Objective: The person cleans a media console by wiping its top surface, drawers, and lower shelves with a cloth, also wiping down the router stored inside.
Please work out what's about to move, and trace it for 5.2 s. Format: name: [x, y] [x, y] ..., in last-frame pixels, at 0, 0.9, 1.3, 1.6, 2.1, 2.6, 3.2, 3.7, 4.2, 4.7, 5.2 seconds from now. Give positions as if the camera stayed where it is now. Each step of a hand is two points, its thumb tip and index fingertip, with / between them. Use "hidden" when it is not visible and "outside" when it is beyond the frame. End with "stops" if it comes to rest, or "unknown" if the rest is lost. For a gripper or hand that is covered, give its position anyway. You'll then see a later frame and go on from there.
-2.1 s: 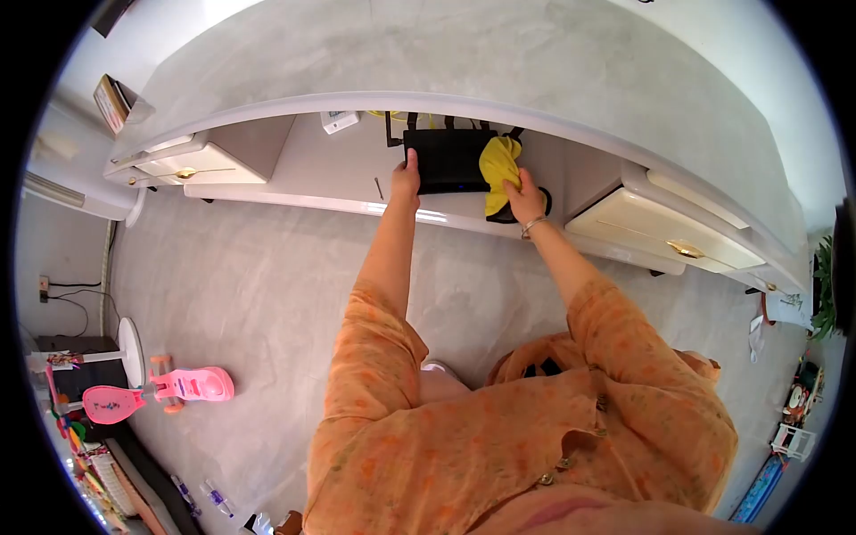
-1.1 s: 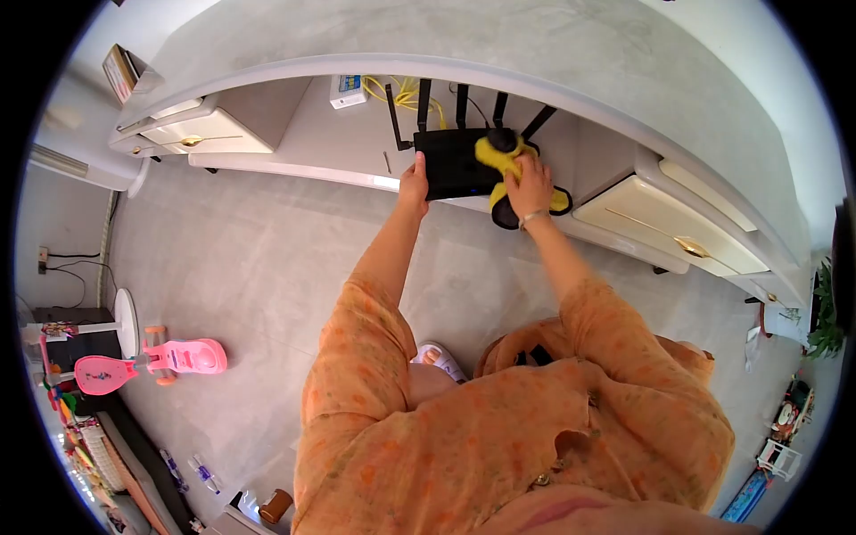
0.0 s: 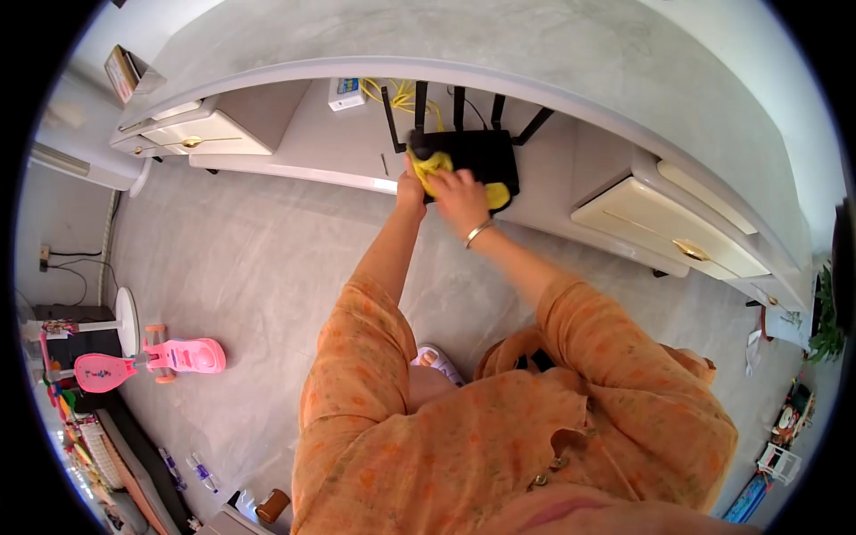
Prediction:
black router with antennas: [467, 163] [463, 139] [472, 132] [478, 124] [485, 129] [507, 138] [499, 137] stops
yellow and gray cleaning cloth: [437, 171] [544, 154] [469, 185] [513, 165] [461, 188] [494, 201] [388, 153] [364, 136] [326, 145] [363, 146] [373, 108]
small thin dark stick: [384, 163] [384, 163] [384, 163] [384, 163] [384, 163] [384, 163] hidden hidden [369, 151] hidden hidden
left hand: [404, 154]/[425, 164] [418, 134]/[426, 142] [427, 124]/[435, 132] [433, 113]/[442, 124] [447, 120]/[450, 130] [486, 130]/[472, 140] [417, 148]/[414, 144] [333, 123]/[333, 113] [298, 135]/[294, 124] [399, 148]/[401, 128] [405, 86]/[395, 76]
right hand: [441, 201]/[431, 179] [519, 169]/[531, 144] [462, 190]/[463, 163] [501, 118]/[526, 102] [449, 202]/[444, 176] [476, 220]/[466, 198] [422, 158]/[417, 150] [408, 154]/[408, 143] [379, 163]/[372, 144] [409, 182]/[407, 152] [407, 173]/[399, 145]

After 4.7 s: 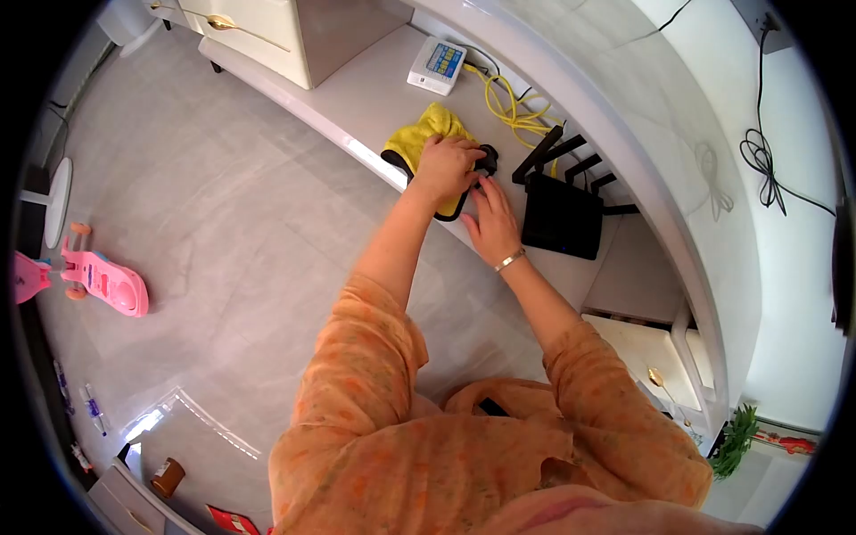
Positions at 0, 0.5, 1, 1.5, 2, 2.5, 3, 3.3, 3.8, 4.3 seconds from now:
yellow and gray cleaning cloth: [431, 147] [447, 102] [437, 124] [358, 122] [370, 65] [413, 64] [425, 60] [416, 69] [419, 98] [415, 68]
white network switch with blue label: [437, 66] [437, 66] [437, 66] [437, 66] [436, 52] [457, 77] [463, 88] [464, 97] [477, 116] [494, 138]
left hand: [470, 174]/[482, 154] [494, 103]/[489, 85] [490, 147]/[490, 128] [405, 111]/[401, 89] [419, 32]/[407, 18] [440, 60]/[435, 56] [455, 57]/[447, 49] [456, 71]/[441, 52] [458, 93]/[430, 86] [441, 75]/[437, 66]
right hand: [462, 216]/[477, 184] [462, 205]/[472, 171] [460, 207]/[472, 176] [431, 141]/[442, 118] [425, 146]/[443, 116] [425, 150]/[442, 118] [425, 152]/[442, 121] [430, 146]/[450, 119] [442, 165]/[451, 145] [429, 164]/[429, 135]

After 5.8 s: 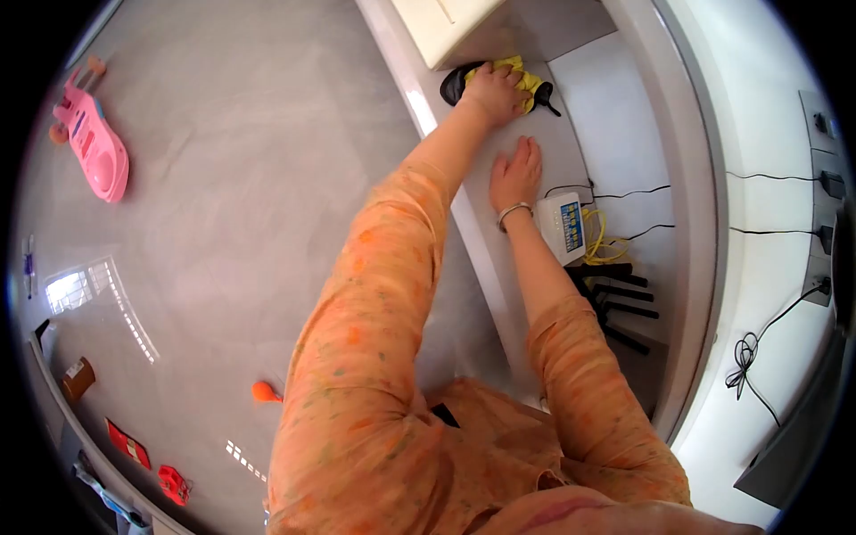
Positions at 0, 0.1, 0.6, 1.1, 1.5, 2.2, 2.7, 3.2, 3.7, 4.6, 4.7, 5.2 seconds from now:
yellow and gray cleaning cloth: [500, 83] [486, 85] [469, 156] [443, 111] [467, 183] [477, 250] [481, 341] [492, 359] [501, 282] [443, 240] [462, 281] [454, 349]
small thin dark stick: [535, 285] [535, 285] [535, 285] [535, 285] [535, 285] [535, 285] [535, 285] [547, 268] stops
left hand: [521, 109]/[525, 95] [506, 111]/[510, 99] [493, 192]/[502, 174] [462, 132]/[458, 103] [483, 212]/[483, 186] [480, 274]/[472, 245] [498, 335]/[495, 317] [495, 365]/[504, 346] [505, 292]/[512, 284] [443, 213]/[443, 210] [460, 253]/[458, 251] [486, 337]/[476, 333]
right hand: [499, 156]/[523, 138] [500, 155]/[522, 137] [478, 203]/[504, 178] [463, 280]/[503, 243] [464, 284]/[503, 244] [481, 351]/[498, 327] [506, 354]/[522, 338] [521, 291]/[532, 277] [523, 328]/[539, 312] [491, 329]/[517, 308] [493, 328]/[517, 307] [496, 342]/[519, 313]

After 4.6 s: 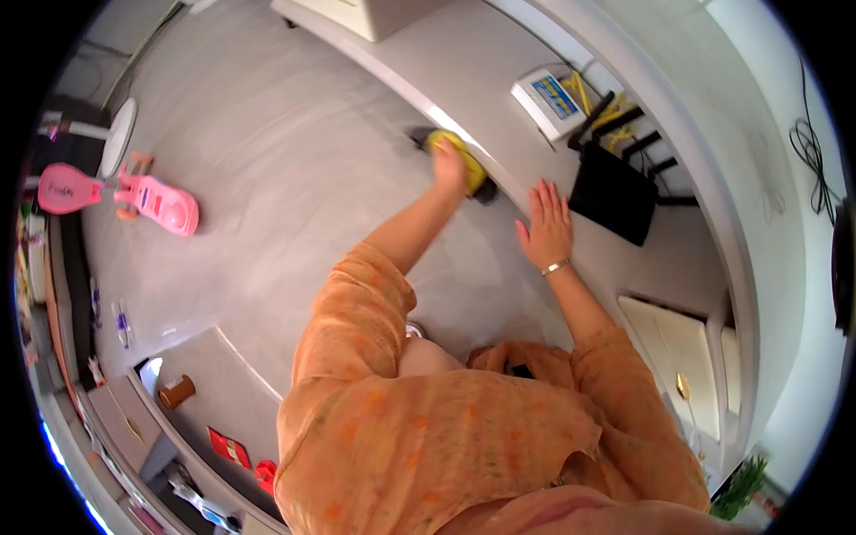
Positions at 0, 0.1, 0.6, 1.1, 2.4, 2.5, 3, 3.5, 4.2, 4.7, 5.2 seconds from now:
yellow and gray cleaning cloth: [456, 163] [490, 195] [501, 261] [561, 298] [517, 407] [507, 409] [410, 486] outside outside hidden hidden
left hand: [440, 137]/[448, 141] [471, 167]/[479, 172] [526, 236]/[522, 241] [554, 309]/[544, 294] [524, 423]/[523, 413] [517, 428]/[514, 415] [408, 518]/[398, 481] outside/[167, 523] unknown
right hand: [521, 222]/[533, 188] [525, 222]/[533, 188] [524, 227]/[534, 189] [520, 229]/[532, 188] [524, 353]/[521, 320] [546, 421]/[541, 389] outside/[646, 511] outside/[657, 523] [751, 489]/[747, 443] unknown

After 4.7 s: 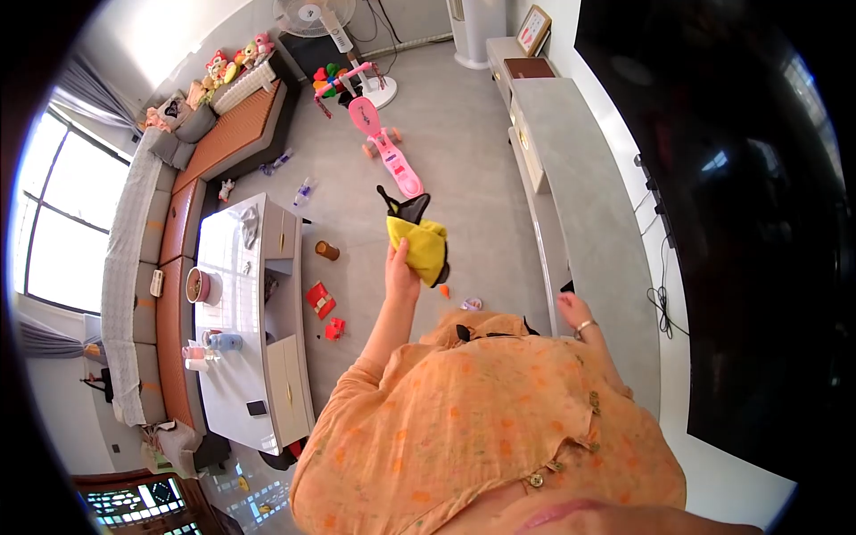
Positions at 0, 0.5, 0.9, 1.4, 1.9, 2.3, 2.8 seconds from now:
yellow and gray cleaning cloth: [419, 243] [453, 275] [468, 276] [484, 272] [489, 281] [499, 267] [514, 266]
left hand: [404, 238]/[406, 227] [429, 281]/[440, 260] [452, 287]/[457, 267] [472, 276]/[475, 270] [465, 272]/[470, 268] [460, 260]/[459, 258] [437, 270]/[446, 265]
right hand: [557, 301]/[558, 298] [485, 282]/[483, 266] [485, 284]/[489, 268] [496, 284]/[514, 258] [517, 273]/[517, 267] [536, 257]/[533, 249] [583, 239]/[568, 225]

